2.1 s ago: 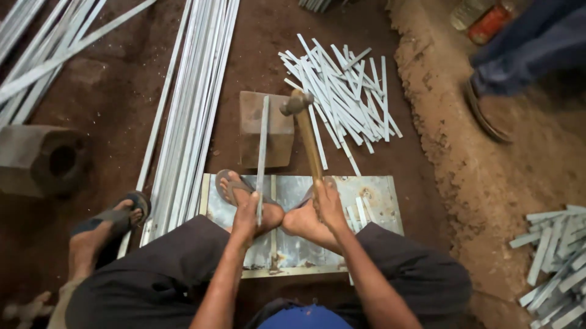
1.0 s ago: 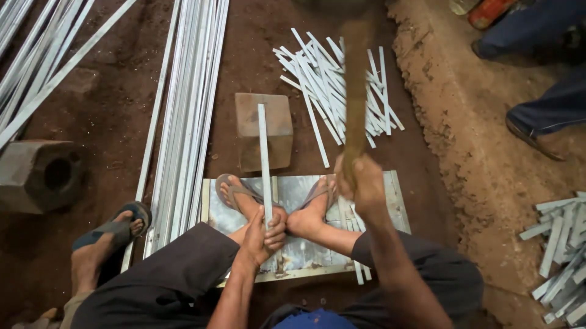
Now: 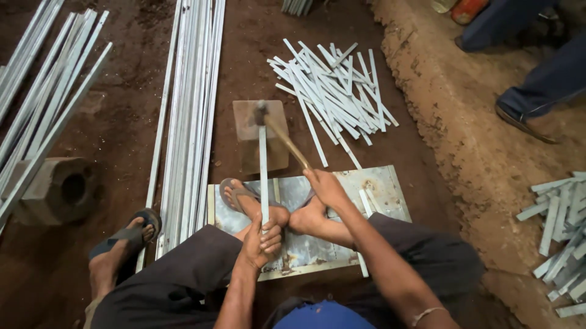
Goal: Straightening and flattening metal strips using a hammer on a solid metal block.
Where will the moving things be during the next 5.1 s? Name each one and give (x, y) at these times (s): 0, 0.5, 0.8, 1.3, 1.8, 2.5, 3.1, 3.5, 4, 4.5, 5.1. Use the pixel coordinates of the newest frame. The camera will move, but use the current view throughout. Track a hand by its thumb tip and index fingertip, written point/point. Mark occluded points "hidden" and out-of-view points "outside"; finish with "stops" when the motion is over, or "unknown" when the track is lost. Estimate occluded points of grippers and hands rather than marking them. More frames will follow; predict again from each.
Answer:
wooden-handled ball-peen hammer: (282, 135) (293, 150) (295, 143) (320, 98) (327, 94) (295, 130) (300, 144) (294, 154) (296, 119) (305, 116) (290, 106)
short flat metal strip: (264, 175) (264, 171) (263, 169) (267, 165) (264, 172) (261, 182) (263, 163) (265, 153) (264, 166) (262, 170) (256, 189)
left hand: (261, 211)/(265, 229) (266, 202)/(273, 215) (262, 204)/(270, 215) (267, 200)/(265, 210) (265, 206)/(260, 214) (261, 218)/(260, 228) (260, 189)/(270, 201) (265, 176)/(275, 187) (267, 201)/(275, 211) (258, 208)/(270, 217) (253, 222)/(258, 237)
right hand: (311, 167)/(313, 176) (312, 191)/(312, 196) (316, 185)/(316, 203) (335, 168)/(323, 182) (339, 161)/(328, 178) (316, 173)/(317, 189) (319, 188)/(319, 199) (314, 195)/(314, 208) (326, 180)/(319, 185) (325, 170)/(320, 180) (317, 161)/(313, 170)

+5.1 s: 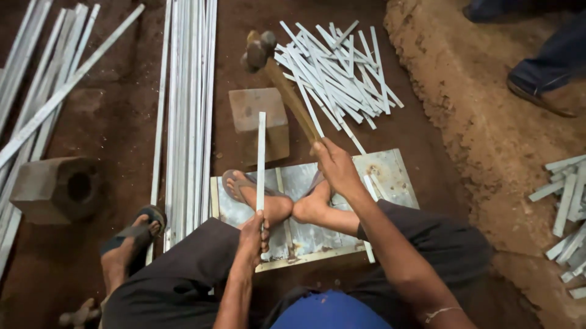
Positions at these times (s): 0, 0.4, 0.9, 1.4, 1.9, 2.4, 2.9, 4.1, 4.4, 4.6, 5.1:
wooden-handled ball-peen hammer: (287, 93) (296, 101) (296, 135) (298, 131) (293, 133) (304, 135) (299, 142) (293, 140) (296, 140) (302, 142) (307, 89)
short flat metal strip: (261, 178) (259, 180) (261, 180) (262, 189) (250, 205) (270, 157) (247, 162) (260, 124) (261, 119) (263, 113) (260, 104)
left hand: (260, 211)/(265, 225) (258, 220)/(264, 235) (257, 223)/(263, 232) (255, 237)/(259, 226) (232, 229)/(233, 219) (247, 142)/(244, 142) (270, 176)/(269, 174) (260, 145)/(269, 150) (259, 136)/(267, 140) (264, 139)/(271, 145) (269, 136)/(267, 146)
right hand: (316, 146)/(314, 156) (321, 153)/(320, 166) (316, 164)/(319, 169) (309, 156)/(320, 161) (307, 164)/(313, 169) (320, 166)/(323, 172) (317, 169)/(317, 175) (309, 183)/(311, 175) (311, 184)/(313, 177) (317, 188)/(317, 187) (326, 155)/(323, 151)

